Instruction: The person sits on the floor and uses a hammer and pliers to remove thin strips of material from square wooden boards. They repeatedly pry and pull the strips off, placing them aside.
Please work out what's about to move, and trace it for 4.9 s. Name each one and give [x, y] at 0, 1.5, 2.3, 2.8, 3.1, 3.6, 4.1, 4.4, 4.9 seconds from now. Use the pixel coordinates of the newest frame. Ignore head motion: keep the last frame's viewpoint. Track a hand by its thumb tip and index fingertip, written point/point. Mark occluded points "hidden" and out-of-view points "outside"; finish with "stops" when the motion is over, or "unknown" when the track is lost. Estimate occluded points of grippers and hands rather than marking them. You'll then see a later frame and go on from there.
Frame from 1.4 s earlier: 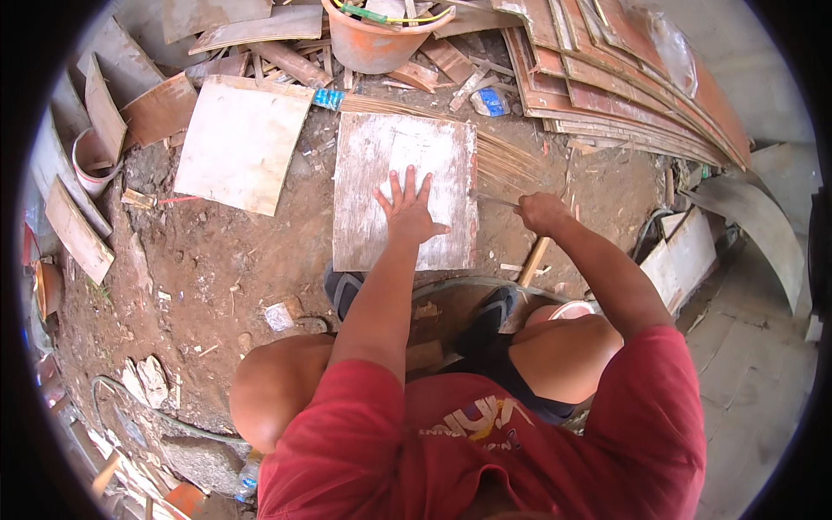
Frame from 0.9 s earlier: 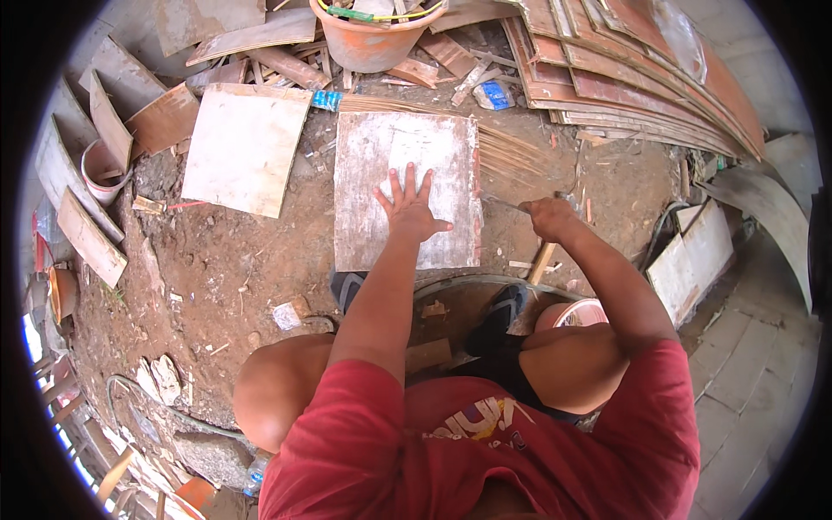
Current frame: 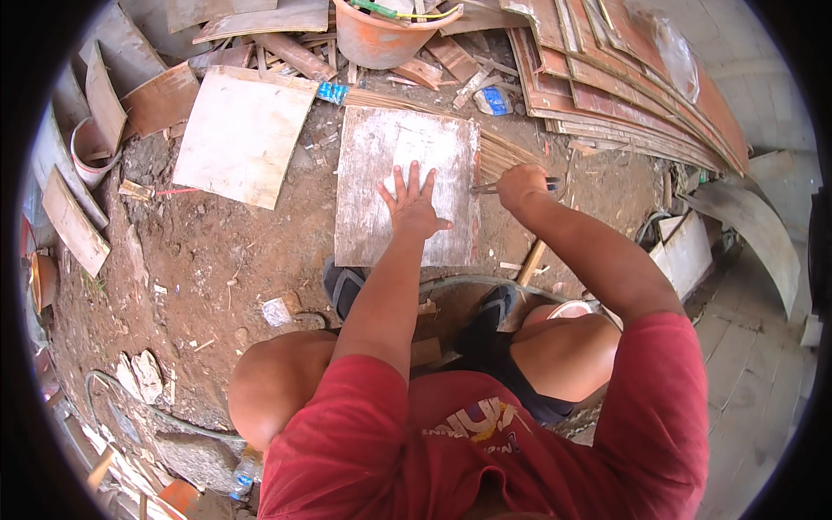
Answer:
long metal pliers with dark handles: [512, 187] [520, 204] [514, 182] [522, 194] [515, 203] [532, 245] [566, 365] [557, 352] [604, 354]
right hand: [511, 191]/[516, 186] [524, 211]/[522, 207] [510, 186]/[517, 182] [524, 197]/[525, 194] [511, 208]/[517, 204] [524, 249]/[528, 265] [564, 372]/[556, 368] [553, 364]/[554, 366] [600, 352]/[594, 352]

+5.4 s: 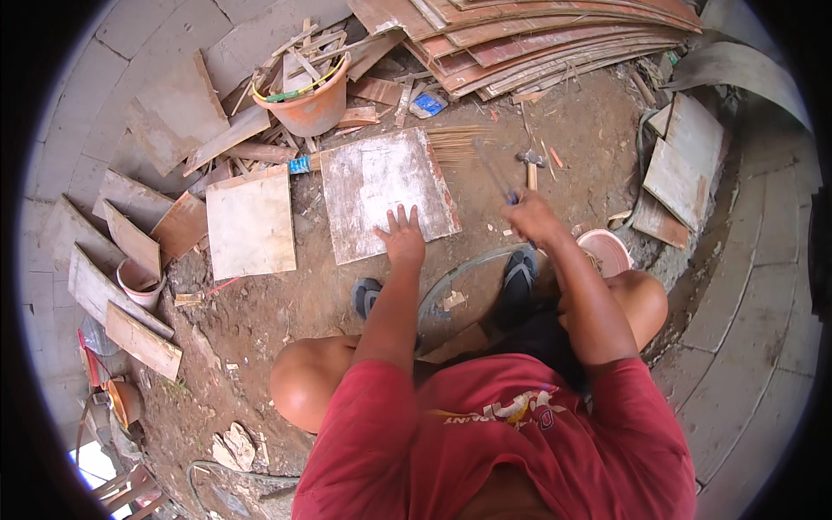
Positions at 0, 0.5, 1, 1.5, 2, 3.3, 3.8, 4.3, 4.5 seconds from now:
square plywood board, white on one side and brown on the other: [387, 195] [387, 195] [387, 195] [380, 169] [338, 141] [353, 217] [352, 213] [341, 201] [336, 197]
long metal pliers with dark handles: [504, 186] [497, 225] [467, 250] [488, 212] [471, 205] [448, 146] [473, 235] [485, 199] [474, 228]
left hand: [409, 234]/[411, 207] [407, 237]/[410, 210] [407, 235]/[410, 208] [399, 193]/[407, 174] [321, 135]/[326, 121] [377, 253]/[380, 235] [376, 247]/[388, 223] [346, 217]/[355, 207] [340, 209]/[349, 201]
right hand: [504, 210]/[508, 212] [475, 233]/[481, 240] [460, 265]/[477, 263] [480, 217]/[475, 222] [465, 211]/[462, 224] [442, 181]/[464, 161] [484, 241]/[488, 228] [483, 210]/[480, 205] [480, 249]/[472, 229]

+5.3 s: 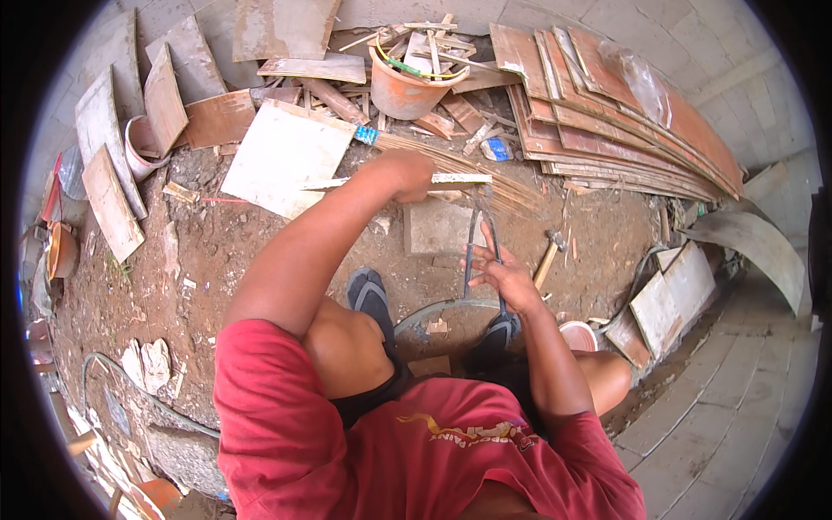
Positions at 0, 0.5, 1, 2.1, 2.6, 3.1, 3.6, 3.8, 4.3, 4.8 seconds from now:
square plywood board, white on one side and brown on the other: [397, 185] [385, 189] [410, 200] [420, 202] [427, 202] [429, 210] [451, 220] [455, 222] [481, 183] [415, 157]
long metal pliers with dark handles: [484, 247] [489, 250] [525, 257] [500, 229] [526, 264] [526, 273] [525, 272] [519, 278] [580, 241] [548, 191]
left hand: [408, 186]/[413, 184] [399, 192]/[413, 186] [413, 217]/[433, 210] [439, 248]/[437, 241] [426, 226]/[435, 221] [445, 256]/[460, 238] [487, 288]/[491, 267] [482, 291]/[488, 272] [483, 198]/[515, 188] [440, 154]/[456, 137]
right hand: [483, 265]/[484, 229] [483, 252]/[472, 257] [525, 270]/[533, 272] [517, 258]/[518, 252] [532, 275]/[535, 274] [540, 278]/[540, 275] [524, 303]/[528, 298] [516, 309]/[522, 304] [585, 249]/[592, 253] [549, 206]/[544, 206]

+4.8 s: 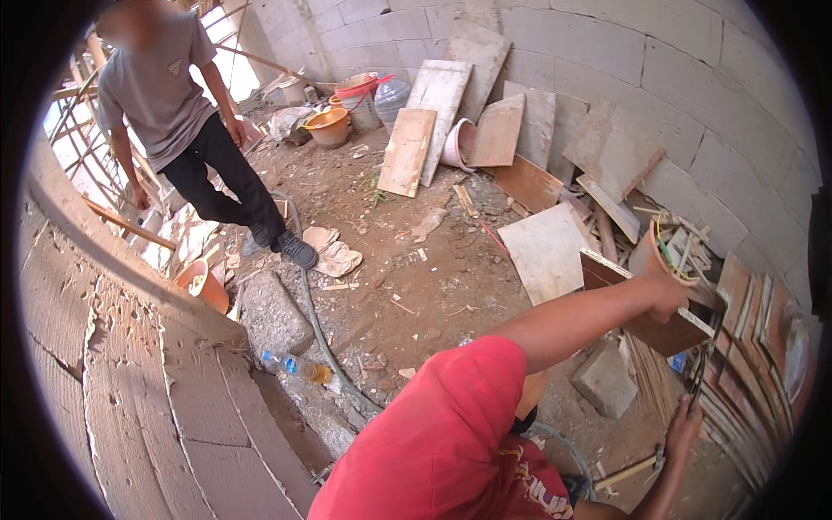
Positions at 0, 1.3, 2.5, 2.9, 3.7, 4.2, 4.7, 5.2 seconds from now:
square plywood board, white on one side and brown on the other: [643, 307] [557, 298] [569, 308] [575, 307] [572, 307] [573, 305] [572, 319] [600, 279]
long metal pliers with dark handles: [694, 387] [618, 362] [619, 369] [592, 384] [634, 361] [633, 363] outside outside
left hand: [658, 314]/[671, 311] [567, 292]/[573, 293] [591, 318]/[593, 306] [597, 310]/[601, 294] [597, 316]/[599, 302] [592, 314]/[593, 298] [584, 301]/[593, 292] [578, 244]/[583, 237]
right hand: [688, 397]/[684, 398] [612, 373]/[613, 365] [614, 365]/[606, 379] [586, 391]/[585, 397] [633, 369]/[633, 368] [631, 382]/[633, 381] outside outside

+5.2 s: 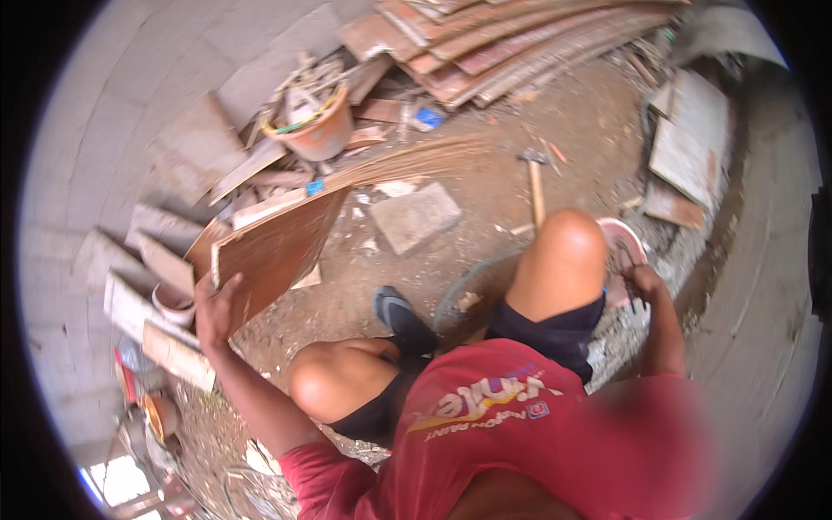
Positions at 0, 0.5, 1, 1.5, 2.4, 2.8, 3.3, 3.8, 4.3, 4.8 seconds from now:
square plywood board, white on one side and brown on the other: [276, 253] [309, 270] [302, 307] [288, 301] [345, 258] [347, 254] [344, 257] [344, 257] [317, 240] [321, 249]
long metal pliers with dark handles: [630, 274] [547, 148] [292, 269] [286, 276] [417, 200] [431, 187] [411, 222] [411, 210] [418, 193] [381, 222]
left hand: [234, 282]/[231, 271] [289, 319]/[285, 309] [302, 357]/[299, 357] [284, 332]/[270, 321] [358, 282]/[357, 253] [360, 279]/[359, 250] [363, 281]/[362, 251] [362, 288]/[360, 257] [315, 267]/[314, 245] [312, 269]/[309, 257]
right hand: [622, 272]/[619, 275] [530, 148]/[536, 156] [304, 276]/[295, 266] [297, 283]/[297, 276] [433, 220]/[441, 201] [416, 208]/[427, 200] [422, 223]/[432, 214] [417, 213]/[426, 204] [413, 209]/[408, 198] [385, 234]/[364, 212]

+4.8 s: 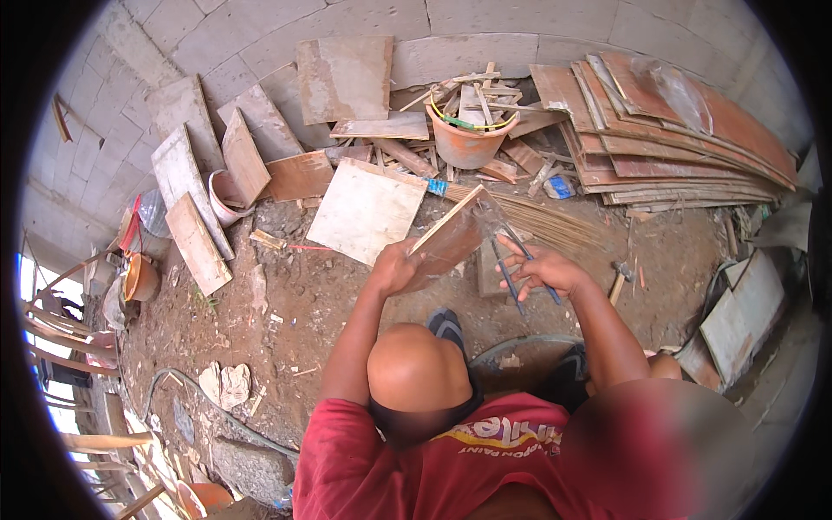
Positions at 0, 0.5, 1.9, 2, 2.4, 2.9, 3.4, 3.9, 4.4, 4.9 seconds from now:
square plywood board, white on one side and brown on the other: [439, 244] [439, 244] [441, 245] [442, 246] [415, 232] [339, 167] [419, 156] [434, 172] [435, 177] [399, 178]
long metal pliers with dark handles: [517, 260] [525, 255] [528, 235] [529, 236] [598, 174] [690, 291] [642, 411] [639, 409] [625, 343] [599, 269]
left hand: [421, 257]/[422, 243] [424, 257]/[422, 243] [442, 249]/[435, 241] [444, 250]/[437, 241] [396, 238]/[391, 231] [274, 202]/[272, 191] [335, 168]/[325, 163] [373, 184]/[361, 170] [406, 193]/[400, 183] [359, 192]/[359, 182]
right hand: [519, 274]/[504, 241] [519, 266]/[508, 238] [545, 260]/[525, 223] [556, 246]/[530, 214] [613, 193]/[585, 172] [683, 313]/[679, 314] [636, 420]/[640, 406] [637, 419]/[637, 417] [656, 376]/[654, 380] [604, 280]/[616, 266]

